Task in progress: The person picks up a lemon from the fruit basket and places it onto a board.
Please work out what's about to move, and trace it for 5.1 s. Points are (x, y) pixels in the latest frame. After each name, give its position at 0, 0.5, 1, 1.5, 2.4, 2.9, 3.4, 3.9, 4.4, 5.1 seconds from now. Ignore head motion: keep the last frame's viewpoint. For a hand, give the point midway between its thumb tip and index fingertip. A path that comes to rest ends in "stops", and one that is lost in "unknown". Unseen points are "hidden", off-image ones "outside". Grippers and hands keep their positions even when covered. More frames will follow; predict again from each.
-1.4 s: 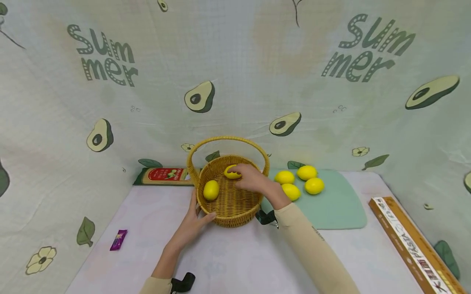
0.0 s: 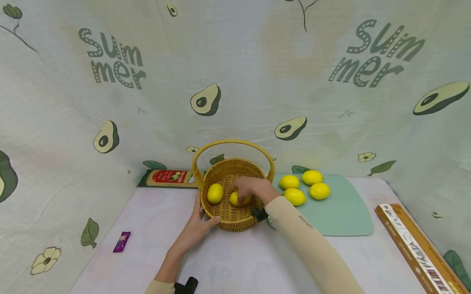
yellow lemon: (239, 198) (236, 201) (242, 198) (258, 196) (289, 207) (295, 216) stops
right hand: (234, 200) (233, 204) (239, 201) (255, 198) (287, 209) (296, 217) (297, 218) (299, 216) (287, 210) (248, 198)

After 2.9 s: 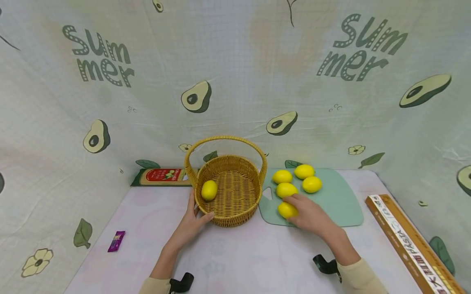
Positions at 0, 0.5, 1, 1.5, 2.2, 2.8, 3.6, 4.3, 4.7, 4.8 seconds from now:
yellow lemon: (208, 190) (208, 190) (208, 190) (208, 190) (208, 190) (208, 190) (207, 191) (210, 198) stops
right hand: (288, 211) (289, 211) (291, 210) (279, 204) (240, 193) (224, 196) (208, 195) (209, 202) stops

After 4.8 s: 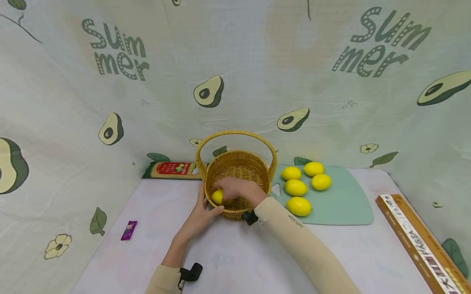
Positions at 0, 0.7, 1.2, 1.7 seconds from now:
yellow lemon: (220, 196) (242, 196) (268, 189) (299, 187)
right hand: (218, 200) (243, 199) (269, 191) (300, 188)

